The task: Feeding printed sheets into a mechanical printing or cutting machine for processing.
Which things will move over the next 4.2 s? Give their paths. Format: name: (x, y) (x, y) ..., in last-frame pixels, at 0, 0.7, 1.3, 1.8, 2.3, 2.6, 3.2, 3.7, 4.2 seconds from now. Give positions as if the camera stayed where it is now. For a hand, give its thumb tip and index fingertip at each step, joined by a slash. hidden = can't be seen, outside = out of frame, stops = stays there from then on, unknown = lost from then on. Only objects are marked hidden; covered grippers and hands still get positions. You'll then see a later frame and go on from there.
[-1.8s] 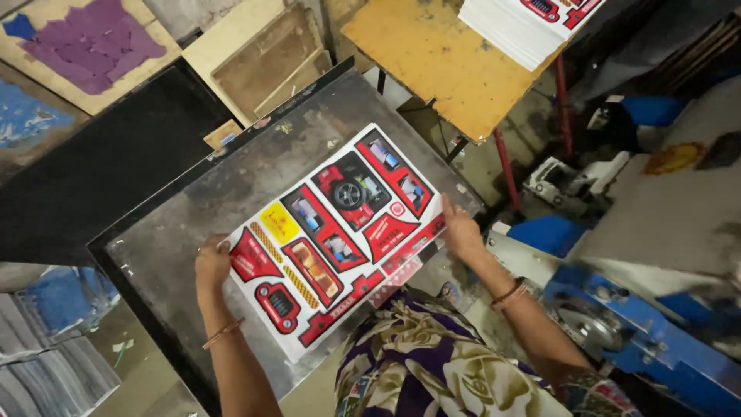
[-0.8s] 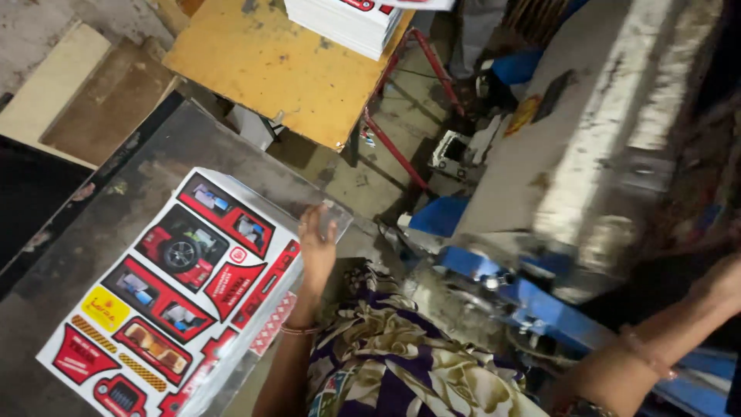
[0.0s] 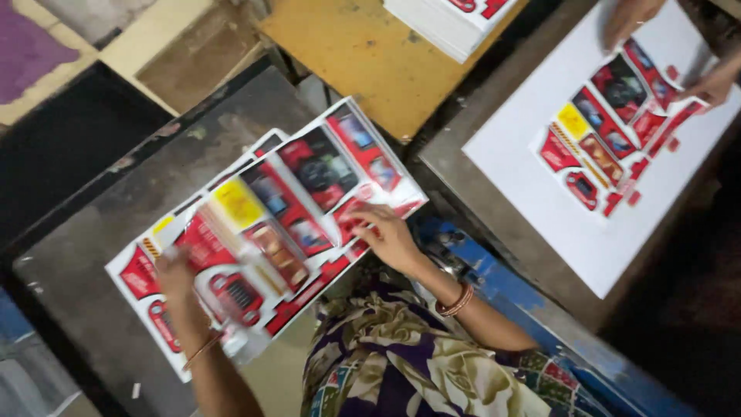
red car sticker sheet: (295, 226) (225, 256) (225, 251) (225, 251) (225, 251) hidden hidden hidden hidden
red car sticker sheet: (614, 125) hidden hidden hidden (437, 185) (223, 269) (194, 267) (200, 251) (200, 251)
left hand: (190, 251)/(190, 253) (108, 262)/(110, 260) (184, 228)/(170, 219) (414, 219)/(414, 206) (335, 205)/(330, 199) (127, 288)/(126, 280) (85, 275)/(90, 269) (153, 247)/(133, 239) (356, 228)/(353, 211)
right hand: (351, 236)/(349, 218) (326, 255)/(318, 207) (427, 234)/(429, 231) (735, 231)/outside (385, 244)/(393, 215) (321, 258)/(320, 238) (305, 259)/(301, 213) (371, 264)/(376, 247) outside

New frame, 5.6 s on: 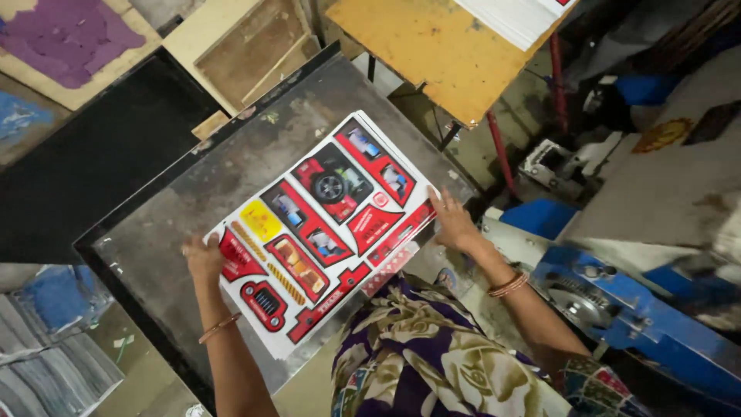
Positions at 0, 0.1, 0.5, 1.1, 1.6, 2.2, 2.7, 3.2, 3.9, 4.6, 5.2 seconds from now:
red car sticker sheet: (324, 232) (325, 229) (323, 215) (323, 215) (323, 215) hidden hidden hidden hidden hidden hidden
red car sticker sheet: hidden hidden hidden hidden (532, 163) (288, 251) (318, 230) (282, 247) (282, 247) hidden hidden
red car sticker sheet: hidden hidden hidden hidden outside outside hidden hidden (727, 212) (331, 279) (328, 259)
left hand: (210, 234)/(195, 230) (214, 227)/(212, 224) (239, 213)/(229, 208) (529, 202)/(534, 182) (516, 207)/(513, 197) (210, 296)/(192, 301) (209, 245)/(208, 241) (355, 220)/(344, 207) (587, 240)/(578, 225) (254, 326)/(243, 322) (221, 278)/(217, 273)
right hand: (434, 240)/(432, 184) (431, 227)/(435, 185) (461, 224)/(469, 198) outside (565, 222)/(580, 194) (416, 271)/(415, 234) (447, 244)/(450, 208) (575, 264)/(572, 258) (664, 230)/(680, 219) (443, 316)/(437, 279) (452, 283)/(460, 241)

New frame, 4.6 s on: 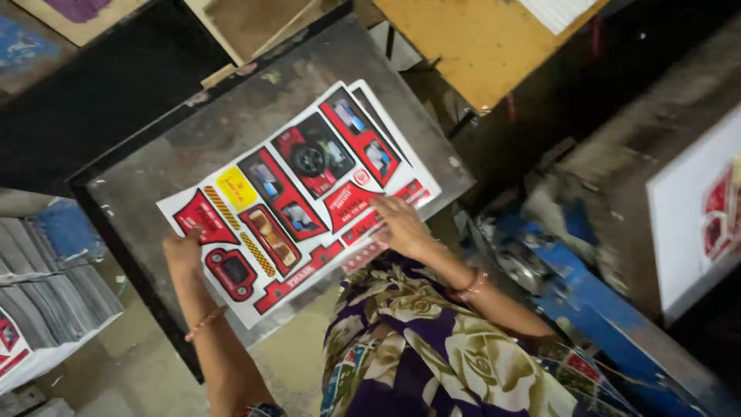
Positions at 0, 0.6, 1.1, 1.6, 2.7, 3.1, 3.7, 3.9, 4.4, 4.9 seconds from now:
red car sticker sheet: (289, 203) (296, 192) (275, 188) (275, 188) hidden hidden hidden hidden hidden hidden
red car sticker sheet: (724, 208) hidden hidden outside (299, 210) (304, 200) (315, 182) (315, 182) (315, 182) hidden
red car sticker sheet: hidden hidden hidden hidden hidden hidden hidden hidden (565, 179) (308, 232)
left hand: (198, 223)/(189, 219) (177, 180)/(176, 177) (351, 165)/(344, 147) (556, 224)/(560, 208) (185, 208)/(161, 199) (200, 185)/(198, 185) (454, 188)/(456, 165) (541, 223)/(551, 203) (495, 200)/(493, 198) (211, 263)/(204, 257)
right hand: (376, 234)/(374, 196) (395, 209)/(407, 167) (586, 245)/(585, 245) outside (406, 226)/(411, 168) (416, 215)/(425, 174) outside outside (562, 261)/(578, 229) (390, 284)/(391, 247)

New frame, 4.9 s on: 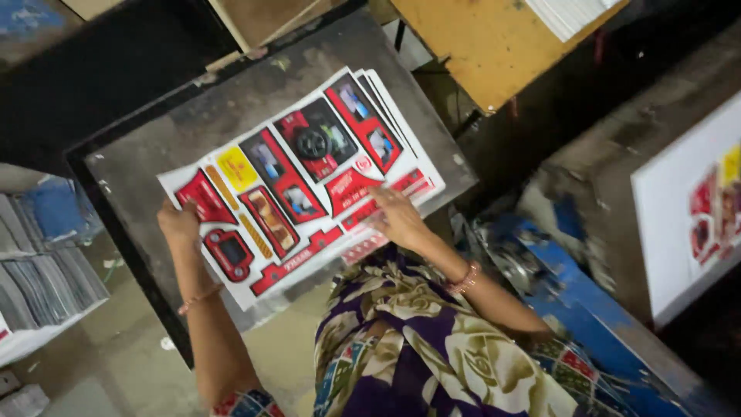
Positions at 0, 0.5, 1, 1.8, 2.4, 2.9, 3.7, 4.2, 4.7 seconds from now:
red car sticker sheet: (295, 188) (315, 184) (314, 183) (314, 183) hidden hidden hidden hidden hidden
red car sticker sheet: (716, 208) hidden hidden outside (370, 218) (345, 218) (294, 199) stops
red car sticker sheet: hidden hidden hidden hidden outside hidden hidden outside (458, 240)
left hand: (193, 197)/(187, 192) (193, 165)/(195, 163) (236, 153)/(216, 142) (586, 227)/(585, 210) (292, 237)/(287, 231) (234, 203)/(234, 199) (395, 194)/(392, 173) (506, 272)/(510, 260) (357, 253)/(355, 243)
right hand: (373, 221)/(375, 183) (408, 203)/(425, 163) (480, 213)/(492, 195) (670, 210)/(677, 215) (488, 232)/(485, 213) (452, 244)/(459, 197) outside (684, 274)/(699, 278) (539, 319)/(544, 298)

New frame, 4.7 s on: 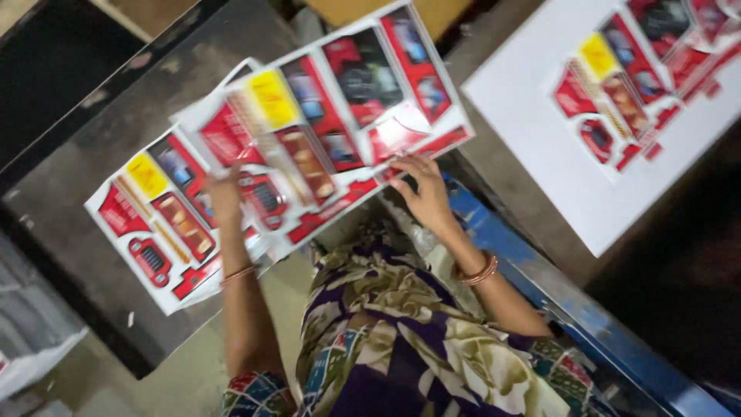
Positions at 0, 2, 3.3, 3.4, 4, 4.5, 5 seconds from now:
red car sticker sheet: (324, 133) (262, 200) hidden hidden hidden hidden hidden
red car sticker sheet: (637, 70) (620, 149) (203, 225) (205, 227) (293, 234) (293, 234) hidden
red car sticker sheet: hidden hidden hidden hidden hidden (553, 151) (241, 201)
left hand: (240, 176)/(235, 165) (413, 191)/(418, 172) (81, 231)/(83, 230) (82, 228)/(81, 228) (316, 200)/(312, 186) (426, 212)/(427, 196) (133, 261)/(123, 250)
right hand: (390, 182)/(393, 160) (502, 162)/(539, 162) (330, 223)/(337, 184) (332, 228)/(339, 188) (669, 277)/(665, 278) (493, 190)/(522, 175) (325, 250)/(324, 226)

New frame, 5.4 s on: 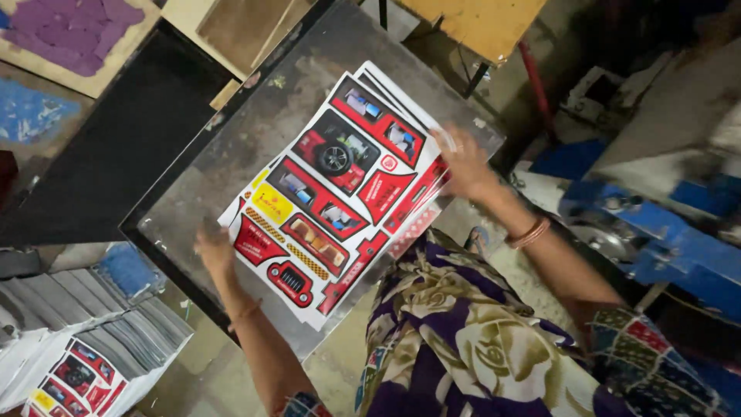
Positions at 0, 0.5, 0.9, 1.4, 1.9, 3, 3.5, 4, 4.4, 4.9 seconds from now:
red car sticker sheet: (330, 197) (335, 187) (308, 177) (308, 177) (308, 177) hidden hidden hidden hidden hidden
red car sticker sheet: hidden hidden hidden outside (446, 136) (327, 197) (327, 197) (327, 197) (327, 197) hidden
red car sticker sheet: hidden hidden hidden hidden outside hidden hidden outside (438, 155) (360, 290)
left hand: (223, 227)/(204, 225) (224, 195)/(216, 196) (395, 157)/(389, 144) (587, 172)/(583, 157) (356, 178)/(342, 178) (221, 205)/(203, 204) (422, 175)/(416, 160) (600, 189)/(596, 174) (346, 231)/(342, 226) (278, 274)/(265, 273)
right hand: (434, 195)/(427, 132) (451, 182)/(458, 137) (652, 187)/(654, 186) outside (524, 183)/(525, 164) (456, 188)/(465, 158) outside (673, 155)/(723, 139) (548, 212)/(547, 184) (471, 261)/(478, 206)

